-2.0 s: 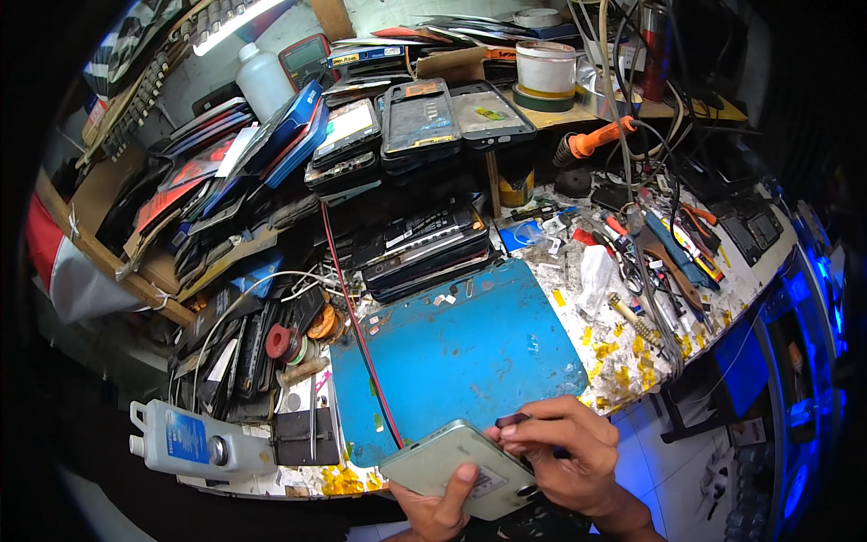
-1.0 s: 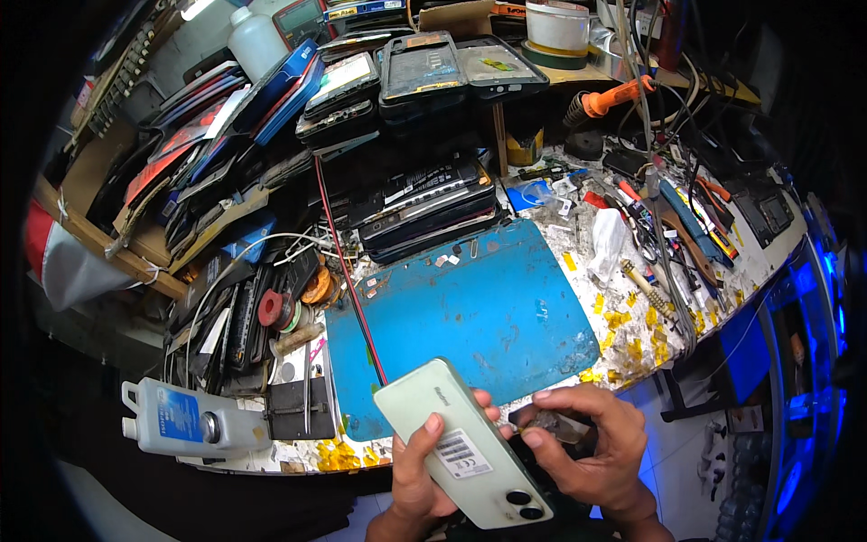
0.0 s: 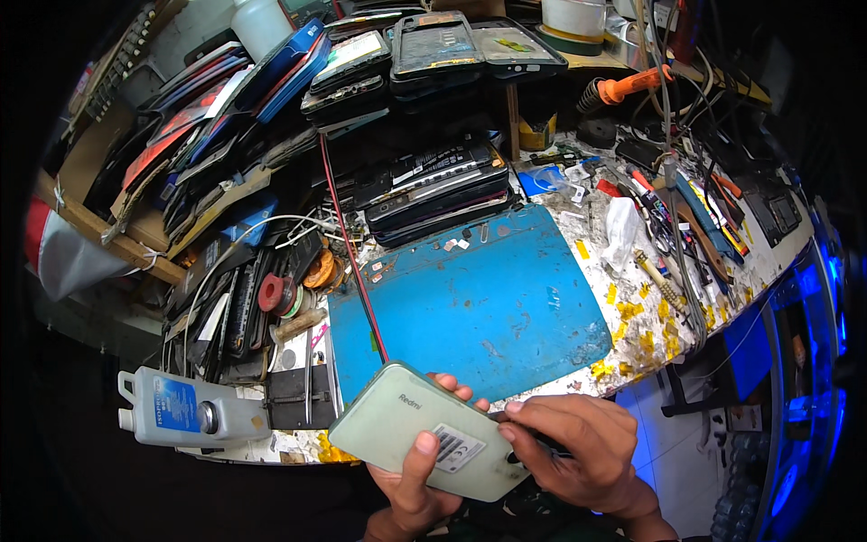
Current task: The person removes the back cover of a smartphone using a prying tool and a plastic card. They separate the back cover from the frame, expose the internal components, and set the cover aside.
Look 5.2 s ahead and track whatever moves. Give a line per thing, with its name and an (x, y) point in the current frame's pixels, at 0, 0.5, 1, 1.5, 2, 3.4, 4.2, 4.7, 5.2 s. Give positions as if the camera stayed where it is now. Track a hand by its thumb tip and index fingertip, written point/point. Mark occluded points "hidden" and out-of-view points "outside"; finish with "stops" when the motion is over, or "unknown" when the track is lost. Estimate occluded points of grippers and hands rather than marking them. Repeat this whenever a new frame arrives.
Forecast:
pale green smartphone: (425, 434) (432, 443) (454, 449) (459, 469) (466, 474) (464, 471) (461, 472) (465, 462) (459, 461)
flat metal prying tool: (518, 424) (508, 420) (513, 417) (516, 418) (531, 429) (532, 427) (525, 427) (536, 424) (521, 425)
left hand: (425, 441)/(402, 372) (449, 449)/(398, 382) (483, 455)/(446, 393) (490, 475)/(477, 421) (484, 475)/(470, 421) (483, 473)/(467, 415) (470, 470)/(460, 417) (482, 466)/(469, 411) (474, 463)/(445, 409)
right hand: (506, 428)/(513, 407) (529, 436)/(505, 410) (528, 432)/(519, 404) (526, 431)/(524, 410) (518, 440)/(543, 416) (518, 438)/(540, 412) (516, 439)/(533, 417) (528, 435)/(543, 415) (518, 435)/(532, 416)

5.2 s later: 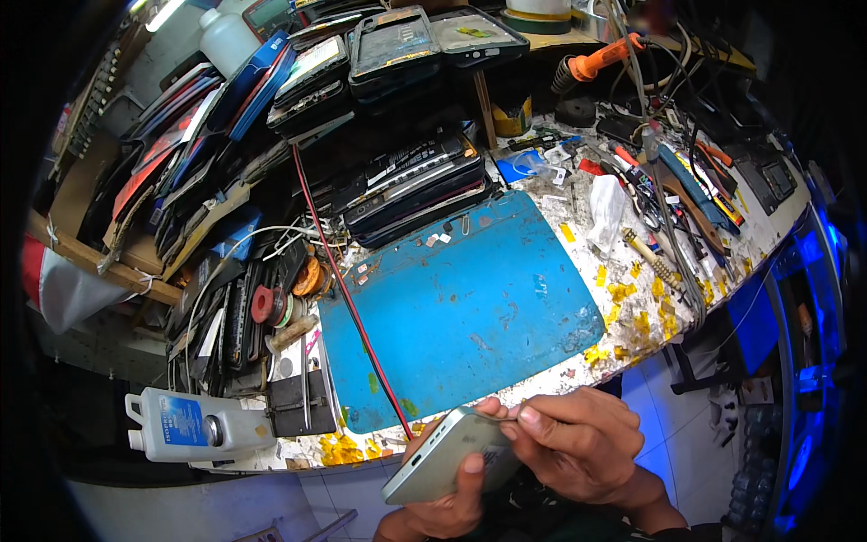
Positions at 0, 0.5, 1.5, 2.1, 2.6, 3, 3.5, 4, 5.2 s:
pale green smartphone: (452, 458) (455, 462) (450, 461) (448, 463) (456, 447) (450, 447) (445, 449) (438, 441) (438, 429)
flat metal prying tool: (509, 419) (525, 426) (517, 436) (518, 431) (529, 414) (524, 419) (523, 423) stops
left hand: (466, 459)/(436, 406) (465, 463)/(443, 412) (456, 463)/(421, 413) (453, 465)/(413, 409) (460, 452)/(424, 400) (451, 452)/(414, 397) (451, 452)/(421, 392) (440, 442)/(423, 383) (430, 415)/(418, 364)
right hand: (509, 428)/(517, 410) (517, 438)/(531, 415) (522, 451)/(522, 428) (521, 436)/(531, 426) (521, 427)/(545, 410) (520, 428)/(535, 409) (522, 433)/(529, 413) (516, 439)/(527, 420) (524, 438)/(525, 420)

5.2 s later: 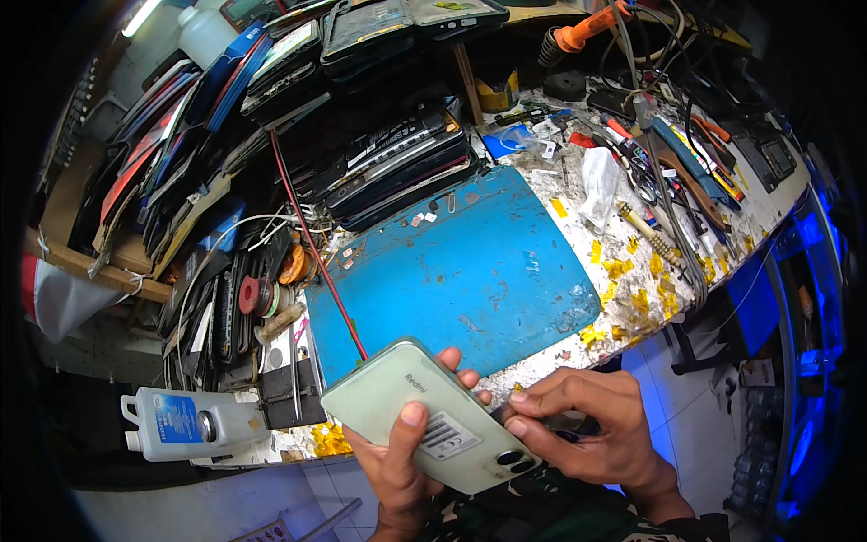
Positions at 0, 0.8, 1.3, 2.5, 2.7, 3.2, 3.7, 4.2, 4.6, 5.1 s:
pale green smartphone: (425, 417) (406, 422) (398, 429) (462, 444) (468, 442) (467, 439) (466, 437) (468, 438) (466, 435) (472, 440)
flat metal prying tool: (513, 413) (508, 425) (506, 431) (523, 415) (527, 406) (527, 399) stops
left hand: (414, 404)/(404, 349) (385, 410)/(371, 357) (375, 429)/(366, 372) (476, 447)/(435, 390) (482, 443)/(439, 389) (484, 444)/(443, 392) (490, 450)/(454, 396) (501, 449)/(468, 395) (492, 446)/(462, 397) (504, 446)/(480, 411)
right hand: (517, 426)/(517, 406) (510, 439)/(511, 416) (509, 444)/(515, 427) (518, 430)/(525, 409) (518, 421)/(525, 396) (521, 409)/(534, 394) (517, 413)/(528, 392) (520, 411)/(529, 386) stops

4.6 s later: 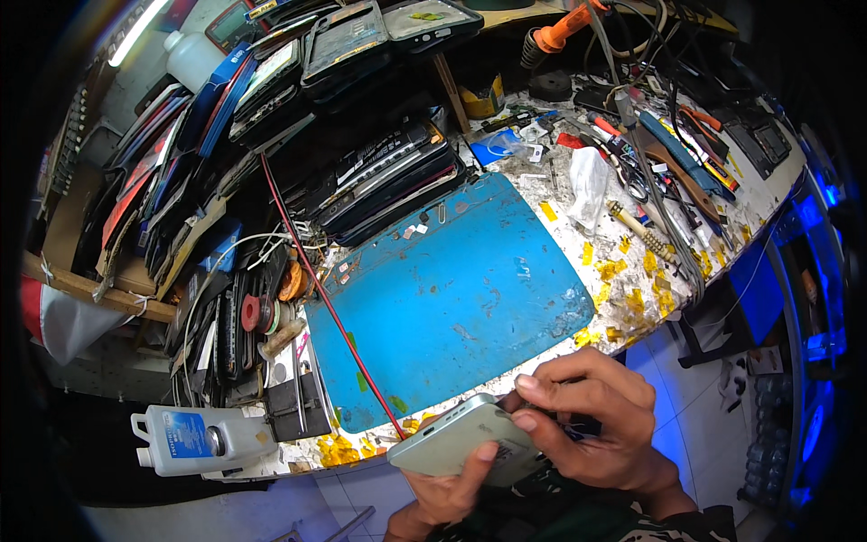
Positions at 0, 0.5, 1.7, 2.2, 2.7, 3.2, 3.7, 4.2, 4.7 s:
pale green smartphone: (465, 442) (472, 447) (474, 452) (481, 454) (491, 453) (456, 376) (482, 325) stops
flat metal prying tool: (516, 401) (518, 405) (507, 411) (518, 404) (530, 405) (569, 350) (583, 330) (580, 318) (577, 323)
left hand: (490, 452)/(459, 405) (503, 451)/(478, 418) (503, 454)/(484, 424) (509, 455)/(488, 420) (516, 460)/(503, 420) (505, 389)/(463, 327) (538, 352)/(500, 252) (533, 339)/(504, 254) (525, 334)/(498, 259)
right hand: (516, 415)/(514, 387) (518, 412)/(517, 392) (519, 420)/(503, 400) (526, 425)/(510, 413) (550, 426)/(526, 419) (573, 367)/(559, 325) (580, 346)/(587, 317) (585, 333)/(584, 302) (582, 341)/(583, 308)

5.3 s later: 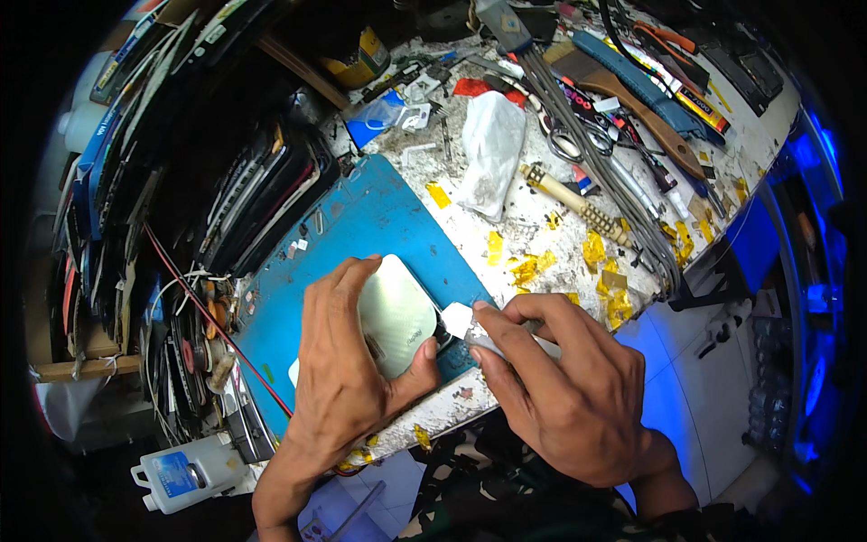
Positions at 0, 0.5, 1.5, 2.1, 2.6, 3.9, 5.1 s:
pale green smartphone: (370, 339) (366, 331) (359, 334) (370, 333) (369, 364) (353, 384) (356, 392)
flat metal prying tool: (481, 332) (481, 321) (447, 270) (418, 251) (467, 294) (481, 321) (487, 368)
left hand: (425, 343)/(370, 262) (427, 336)/(368, 260) (398, 334)/(364, 260) (413, 336)/(367, 264) (437, 399)/(397, 295) (435, 425)/(390, 339) (434, 475)/(374, 358)
right hand: (501, 356)/(492, 313) (487, 347)/(479, 308) (442, 297)/(433, 257) (446, 270)/(424, 245) (477, 327)/(465, 301) (473, 351)/(447, 338) (489, 387)/(459, 374)

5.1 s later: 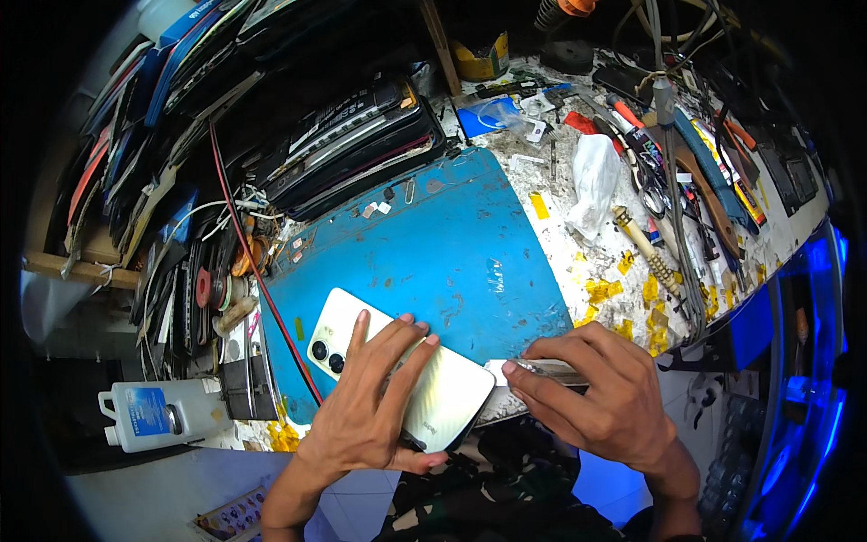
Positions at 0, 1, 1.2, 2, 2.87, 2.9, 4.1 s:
pale green smartphone: (400, 369) (399, 367) (398, 368) (378, 388) (304, 443) (304, 445) (333, 437)
flat metal prying tool: (530, 371) (487, 353) (479, 341) (544, 289) stops
left hand: (457, 465)/(428, 338) (430, 474)/(416, 378) (399, 455)/(401, 395) (380, 487)/(347, 433) (400, 488)/(239, 426) (398, 490)/(240, 427) (409, 457)/(317, 370)
right hand: (535, 388)/(517, 370) (508, 378)/(483, 344) (496, 367)/(466, 335) (449, 372)/(415, 361) (358, 448)/(342, 422) (358, 445)/(348, 421) (393, 421)/(374, 389)

